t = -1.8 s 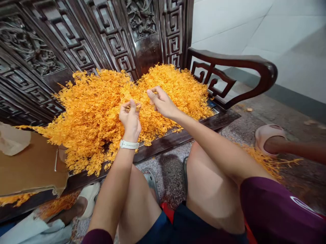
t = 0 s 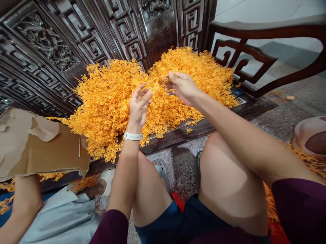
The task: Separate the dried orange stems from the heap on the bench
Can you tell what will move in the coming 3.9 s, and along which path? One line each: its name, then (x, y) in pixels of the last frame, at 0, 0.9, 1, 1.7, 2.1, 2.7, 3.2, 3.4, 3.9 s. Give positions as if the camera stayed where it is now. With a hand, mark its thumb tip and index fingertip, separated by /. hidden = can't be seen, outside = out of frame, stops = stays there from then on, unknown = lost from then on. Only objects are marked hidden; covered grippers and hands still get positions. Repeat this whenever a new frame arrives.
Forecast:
small dried orange sprig: (155, 83) (161, 98) (164, 101) (161, 95) (163, 94) (164, 94) (161, 100) (165, 104) (165, 101)
left hand: (149, 90)/(147, 87) (159, 93)/(159, 97) (163, 94)/(162, 99) (164, 91)/(162, 94) (163, 92)/(163, 95) (160, 91)/(162, 92) (158, 93)/(159, 102) (152, 93)/(154, 104) (171, 109)/(160, 116)
right hand: (166, 67)/(167, 79) (154, 85)/(153, 91) (157, 81)/(155, 89) (162, 76)/(160, 88) (164, 74)/(159, 87) (161, 72)/(162, 89) (154, 81)/(161, 96) (163, 71)/(172, 87) (159, 89)/(178, 91)

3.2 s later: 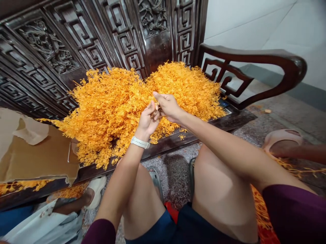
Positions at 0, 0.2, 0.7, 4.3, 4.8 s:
left hand: (155, 100)/(156, 108) (149, 99)/(151, 110) (166, 115)/(156, 121) unknown
right hand: (152, 89)/(157, 103) (160, 80)/(168, 96) (156, 96)/(173, 99) (188, 154)/(186, 155) (160, 124)/(161, 126)

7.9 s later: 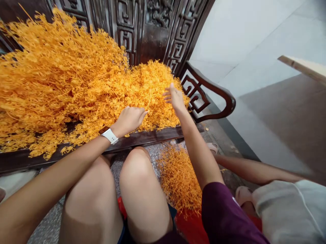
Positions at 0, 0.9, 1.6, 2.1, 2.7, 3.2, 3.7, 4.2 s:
branched dried orange stem: (152, 108) (156, 112) (154, 117) (148, 121) (156, 122) (143, 112) (151, 114) (158, 117)
left hand: (147, 112)/(141, 117) (148, 121)/(147, 123) (151, 129)/(151, 133) unknown
right hand: (172, 82)/(162, 89) (167, 72)/(167, 85) (133, 97)/(132, 96) (154, 126)/(143, 113) (165, 129)/(167, 136) (171, 185)/(170, 188) (164, 126)/(166, 119) (175, 116)/(170, 118)

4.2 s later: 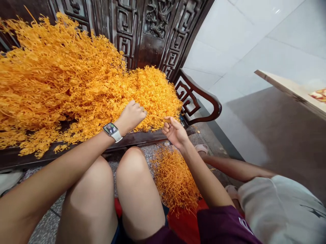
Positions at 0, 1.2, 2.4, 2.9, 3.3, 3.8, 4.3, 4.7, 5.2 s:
branched dried orange stem: (153, 118) (148, 119) (154, 124) (147, 116) (136, 49) (165, 52) (157, 98) (154, 100) (136, 86)
left hand: (142, 113)/(141, 117) (136, 115)/(137, 118) (144, 115)/(144, 119) (138, 116)/(140, 118) (142, 67)/(143, 75) (160, 59)/(153, 60) (152, 97)/(153, 101) (149, 95)/(150, 99) (134, 83)/(132, 84)
right hand: (168, 118)/(164, 119) (155, 169)/(159, 175) (161, 140)/(164, 147) (171, 134)/(147, 150) (159, 135)/(154, 141) (168, 73)/(164, 77) (158, 99)/(162, 99) (157, 105)/(162, 108) (168, 94)/(163, 100)

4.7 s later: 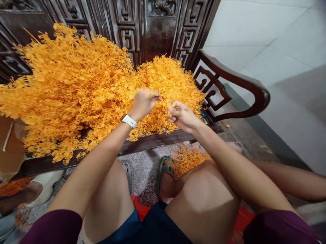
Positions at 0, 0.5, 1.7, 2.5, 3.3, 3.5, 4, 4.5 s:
branched dried orange stem: (164, 102) (143, 88) (128, 88) (149, 93) (131, 84) (133, 83) (155, 89) (134, 83)
left hand: (158, 95)/(160, 100) (140, 84)/(137, 86) (128, 82)/(126, 83) (139, 89)/(136, 90) (129, 77)/(126, 79) (128, 76)/(124, 78) (146, 87)/(142, 87) (132, 79)/(128, 81)
right hand: (168, 108)/(175, 111) (178, 97)/(172, 106) (143, 203)/(152, 202) (160, 90)/(162, 91) (136, 240)/(125, 240) (183, 71)/(166, 73) (164, 83)/(169, 85) (168, 146)/(164, 143)

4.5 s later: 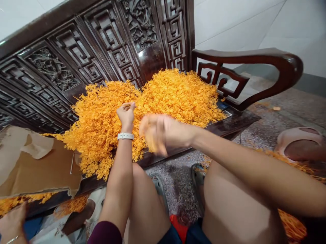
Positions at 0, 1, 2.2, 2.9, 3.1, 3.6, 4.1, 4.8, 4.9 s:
branched dried orange stem: (138, 104) (134, 104) (137, 92) (142, 100) (150, 105) (152, 104) (160, 104) (167, 109) (167, 111)
left hand: (135, 102)/(133, 105) (129, 98)/(130, 104) (149, 102)/(149, 107) (143, 100)/(147, 105) (143, 99)/(147, 102) (152, 102)/(150, 106) (159, 102)/(158, 107) (163, 114)/(156, 109) (163, 114)/(157, 109)
right hand: (150, 144)/(154, 144) (142, 156)/(139, 149) (150, 103)/(158, 107) (162, 95)/(166, 98) (157, 99)/(164, 107) (152, 102)/(162, 110) (154, 96)/(164, 108) (156, 95)/(158, 109) (156, 96)/(158, 110)

